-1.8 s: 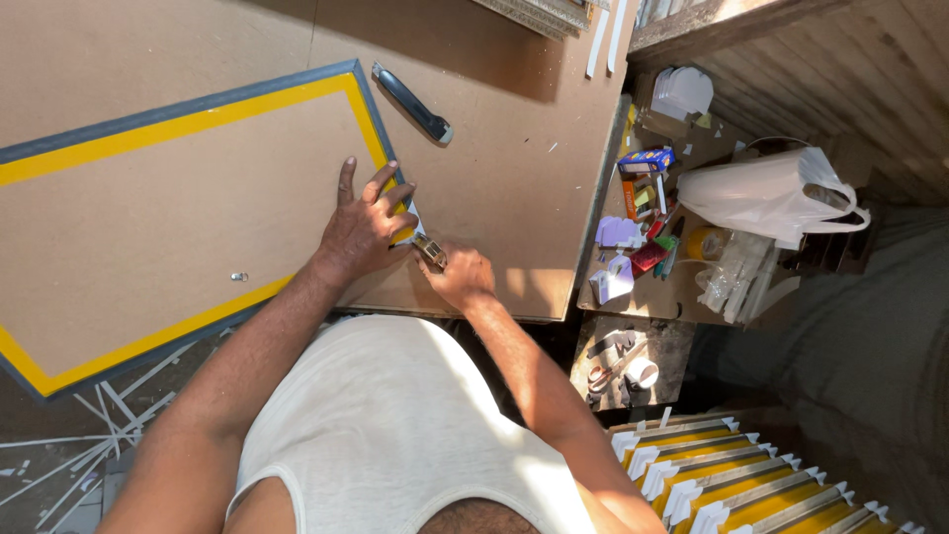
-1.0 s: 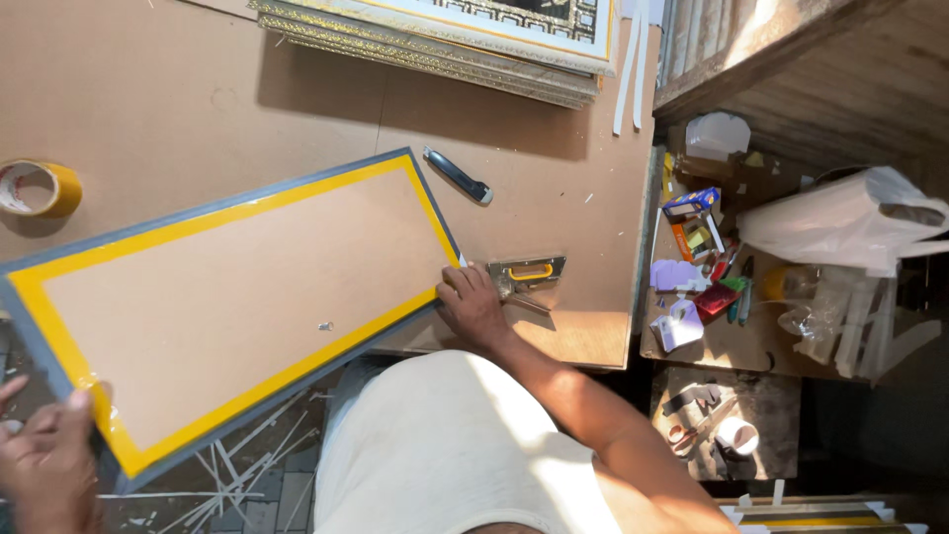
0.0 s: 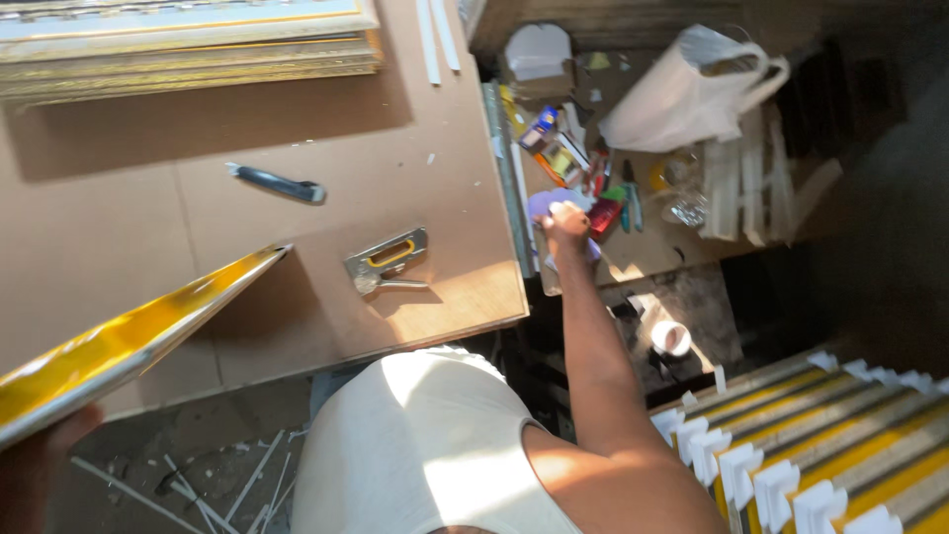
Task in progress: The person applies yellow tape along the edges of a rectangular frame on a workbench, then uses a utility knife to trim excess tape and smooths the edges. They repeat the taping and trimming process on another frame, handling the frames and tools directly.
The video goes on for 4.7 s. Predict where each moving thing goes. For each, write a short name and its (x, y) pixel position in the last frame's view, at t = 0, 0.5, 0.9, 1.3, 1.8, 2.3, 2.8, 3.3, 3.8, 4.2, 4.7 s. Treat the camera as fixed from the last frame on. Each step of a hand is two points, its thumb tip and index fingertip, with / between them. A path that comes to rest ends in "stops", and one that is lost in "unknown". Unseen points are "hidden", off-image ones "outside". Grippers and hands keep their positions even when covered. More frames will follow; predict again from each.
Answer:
picture frame with yellow-taped back: (133, 341) outside outside outside (46, 472) (161, 446) (124, 386) (102, 369) (115, 377) stops
metal staple gun with yellow grip: (387, 261) (387, 261) (387, 261) (387, 261) (387, 261) (387, 261) (387, 261) (387, 261) (380, 277) (346, 316) (348, 314)
white paper corner protector: (283, 248) hidden hidden hidden (129, 278) (90, 265) (41, 235) hidden hidden hidden hidden
white paper corner protector: (564, 211) (353, 148) (30, 243) (56, 257) (230, 491) (369, 465) (336, 378) (304, 328) (308, 325) (303, 326) (295, 331)
left hand: (139, 384)/(74, 368) (64, 304)/outside outside (12, 300)/outside outside/(130, 512) outside/(241, 511) (244, 474)/(230, 422) (312, 373)/(279, 327) (317, 331)/(298, 319) (309, 333)/(292, 322) (297, 335)/(260, 319)
right hand: (526, 205)/(548, 204) (410, 157)/(415, 146) (173, 227)/(185, 194) (132, 247)/(165, 203) (249, 528)/(229, 452) (375, 468)/(372, 431) (341, 367)/(340, 369) (320, 324)/(303, 326) (379, 307)/(378, 276) (340, 333)/(346, 327) (339, 332)/(356, 310)

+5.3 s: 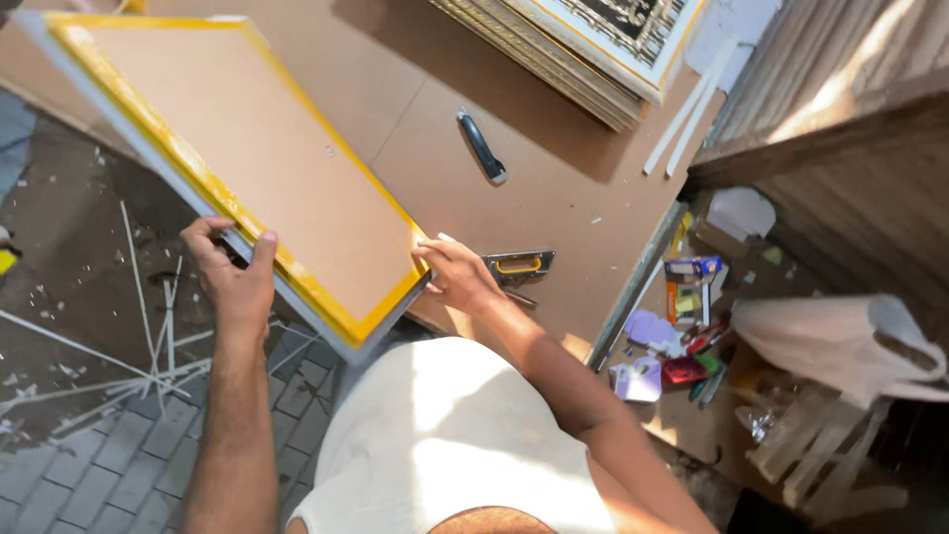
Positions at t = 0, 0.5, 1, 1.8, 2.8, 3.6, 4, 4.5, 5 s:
picture frame with yellow-taped back: (252, 171) (355, 198) (253, 146) (264, 109) (218, 150) (245, 184) stops
metal staple gun with yellow grip: (517, 270) (517, 270) (517, 270) (517, 270) (517, 270) (517, 270) (513, 273) (452, 263) (454, 262)
white paper corner protector: (228, 19) hidden hidden hidden hidden (107, 145) (119, 139) stops
white paper corner protector: (446, 257) (456, 248) hidden hidden hidden (412, 101) stops
white paper corner protector: hidden hidden hidden (481, 201) (464, 247) (432, 239) (437, 240) (436, 237) (428, 233)
left hand: (274, 230)/(234, 213) (328, 191)/(321, 187) (450, 255)/(442, 222) (478, 197)/(489, 164) (308, 207)/(312, 148) (414, 254)/(433, 217) (428, 248)/(434, 225) (429, 246)/(432, 225) (414, 240)/(419, 194)
right hand: (425, 284)/(414, 249) (638, 310)/(658, 310) (676, 328)/(677, 330) (483, 221)/(499, 217) (442, 254)/(468, 240) (443, 256)/(434, 236) (481, 297)/(506, 264) (435, 271)/(459, 277) (431, 258)/(459, 263)

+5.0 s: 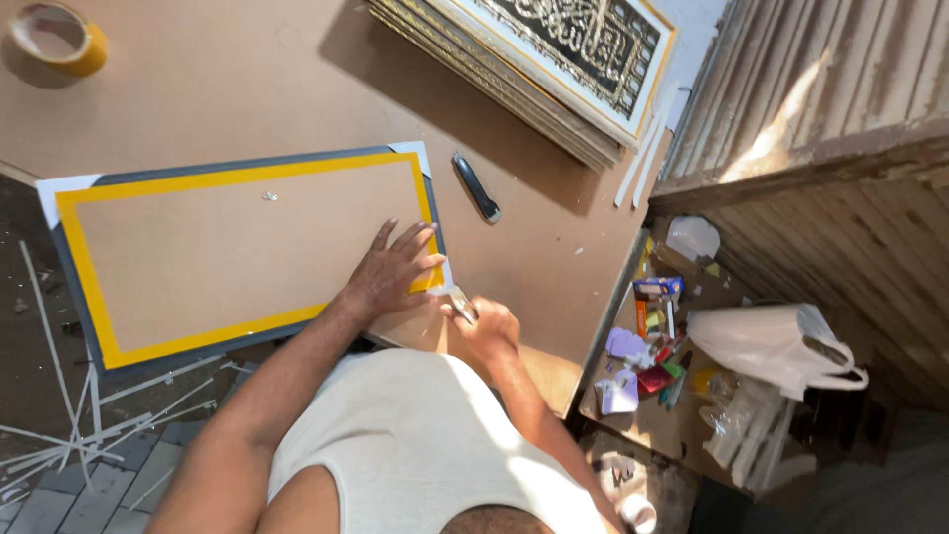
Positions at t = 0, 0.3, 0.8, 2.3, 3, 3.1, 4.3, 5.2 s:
picture frame with yellow-taped back: (252, 255) (252, 255) (208, 279) (417, 274) (426, 273) (434, 282) (411, 267) (396, 276)
metal staple gun with yellow grip: (463, 306) (512, 303) (528, 313) stops
white paper corner protector: (59, 193) (59, 193) outside outside outside outside outside outside
white paper corner protector: (414, 153) (414, 153) (372, 129) hidden hidden hidden hidden hidden
white paper corner protector: hidden hidden hidden hidden hidden hidden (630, 341) (653, 217)
left hand: (438, 295)/(441, 250) (162, 241)/(66, 239) (76, 357)/(1, 307) (657, 261)/(640, 216) (646, 253)/(627, 224) (642, 258)/(622, 231) (627, 265)/(622, 226) (618, 290)/(638, 221)
right hand: (445, 306)/(469, 308) (440, 318)/(464, 290) (429, 285)/(428, 265) (666, 312)/(626, 268) (615, 321)/(628, 334) (611, 327)/(621, 341) (625, 330)/(633, 338) (676, 257)/(708, 239)

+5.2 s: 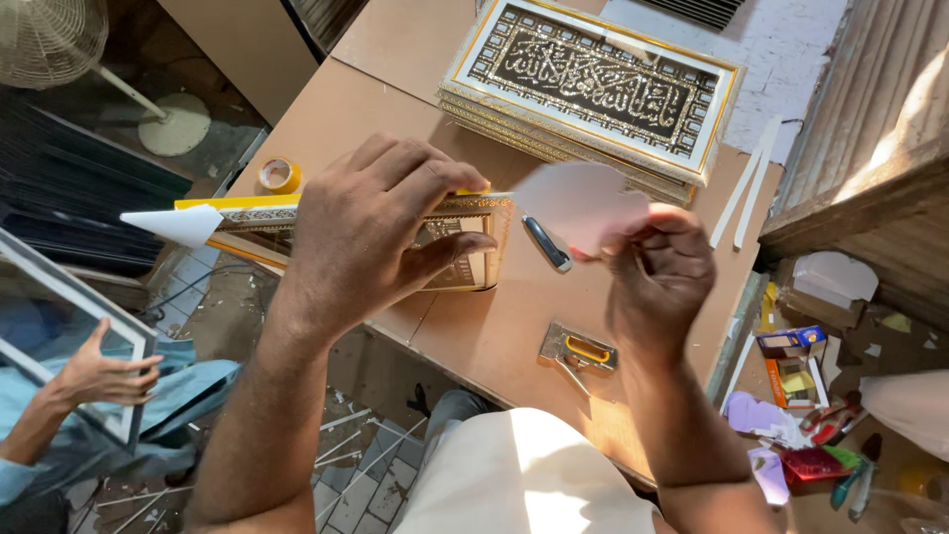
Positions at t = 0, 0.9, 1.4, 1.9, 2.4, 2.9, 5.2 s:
picture frame with yellow-taped back: (334, 237) (345, 306) (398, 345) (378, 286) (370, 287) (370, 287) (439, 186)
metal staple gun with yellow grip: (577, 353) (577, 353) (577, 353) (577, 353) (554, 347) (528, 364) (614, 363)
white paper corner protector: (176, 224) (175, 333) (225, 510) (400, 425) (401, 423) (401, 423) hidden
white paper corner protector: hidden hidden (340, 258) (284, 232) hidden hidden hidden
white paper corner protector: hidden hidden (457, 233) (377, 174) hidden hidden hidden
white paper corner protector: (581, 205) (505, 316) (491, 438) (498, 350) (505, 350) (504, 352) hidden
left hand: (490, 243)/(466, 179) (467, 345)/(475, 304) (360, 473)/(378, 394) (461, 379)/(477, 342) (508, 363)/(503, 341) (505, 364)/(503, 341) (331, 461)/(353, 463)
right hand: (614, 239)/(644, 219) (479, 339)/(508, 300) (490, 453)/(509, 415) (511, 362)/(502, 354) (549, 376)/(556, 346) (530, 374)/(540, 373) (509, 272)/(529, 252)

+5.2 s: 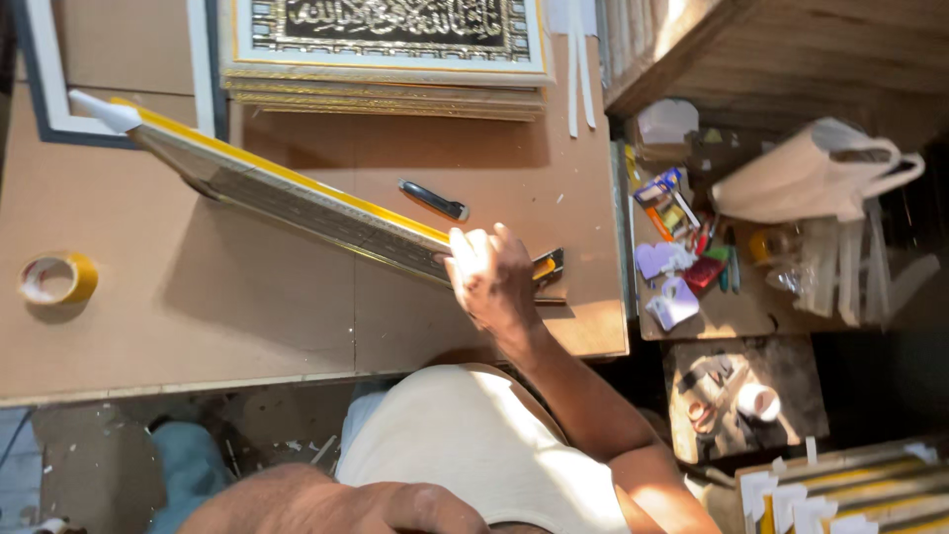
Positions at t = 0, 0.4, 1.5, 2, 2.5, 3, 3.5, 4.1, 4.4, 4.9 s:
picture frame with yellow-taped back: (304, 200) (323, 240) outside outside outside hidden hidden hidden hidden hidden
roll of yellow tape: (58, 279) (58, 279) (58, 279) (58, 279) (58, 279) (58, 279) (112, 280) (279, 264) (415, 281) (416, 375)
left hand: outside (373, 365)/(375, 363) outside unknown
right hand: (441, 259)/(451, 230) (412, 268)/(419, 259) outside outside outside (693, 454)/(690, 438) (463, 318)/(468, 289) (402, 279)/(396, 247) (395, 279)/(393, 241) (478, 219)/(479, 204)

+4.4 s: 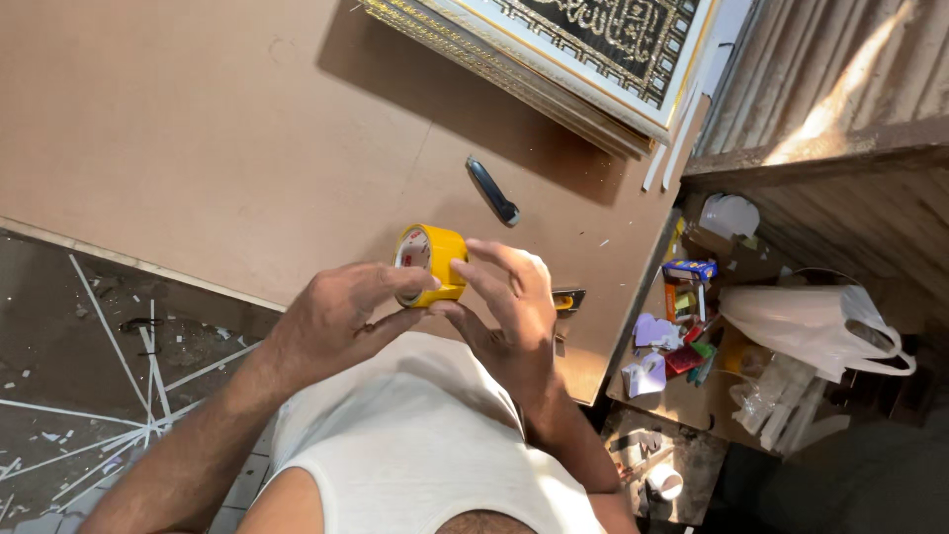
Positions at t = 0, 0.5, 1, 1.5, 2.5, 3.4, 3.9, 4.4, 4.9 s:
roll of yellow tape: (430, 266) (464, 379) (334, 422) (325, 487) (297, 506) (328, 455) (370, 418) (356, 418) (352, 423)
gold-edged calligraphy picture frame: (578, 22) (578, 22) outside (533, 61) (334, 143) (274, 253) stops
left hand: (420, 316)/(421, 276) (420, 357)/(419, 339) (319, 407)/(308, 405) (327, 450)/(312, 452) (306, 468)/(291, 462) (358, 376)/(344, 371) (403, 356)/(384, 347) (385, 375)/(376, 362) (378, 354)/(374, 354)
right hand: (441, 302)/(464, 267) (545, 260)/(558, 251) (671, 105)/(667, 112) (636, 188)/(613, 183) (461, 252)/(461, 223) (386, 357)/(352, 331) (398, 337)/(404, 330) (427, 243)/(434, 237) (419, 239)/(423, 232)

